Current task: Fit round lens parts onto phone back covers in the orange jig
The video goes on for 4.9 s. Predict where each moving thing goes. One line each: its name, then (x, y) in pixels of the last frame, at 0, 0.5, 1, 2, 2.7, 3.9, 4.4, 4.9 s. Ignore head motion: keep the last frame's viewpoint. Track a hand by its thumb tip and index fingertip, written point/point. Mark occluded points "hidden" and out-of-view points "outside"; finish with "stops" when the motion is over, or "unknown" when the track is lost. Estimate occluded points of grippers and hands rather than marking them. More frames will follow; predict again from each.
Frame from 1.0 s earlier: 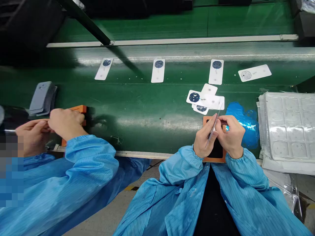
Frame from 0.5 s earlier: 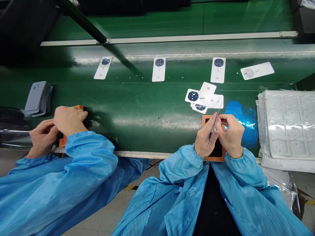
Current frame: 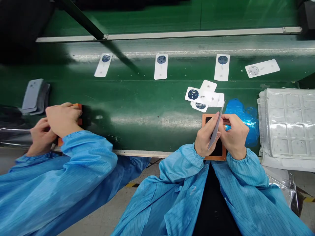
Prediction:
white and grey phone back cover: (216, 127) (215, 128) (192, 113) (212, 121) (201, 116) (197, 118) (207, 123) (202, 118)
round blue protective film: hidden hidden (206, 110) hidden (219, 115) (212, 113) (217, 110) (216, 113)
left hand: (219, 134)/(220, 114) (218, 135)/(220, 116) (189, 113)/(188, 105) (212, 131)/(213, 116) (195, 115)/(195, 108) (192, 117)/(194, 109) (207, 129)/(208, 119) (199, 121)/(201, 113)
right hand: (222, 118)/(219, 121) (221, 120)/(219, 121) (241, 118)/(242, 121) (216, 119)/(213, 121) (231, 119)/(230, 119) (209, 129)/(210, 113) (214, 120)/(212, 118) (223, 118)/(221, 119)

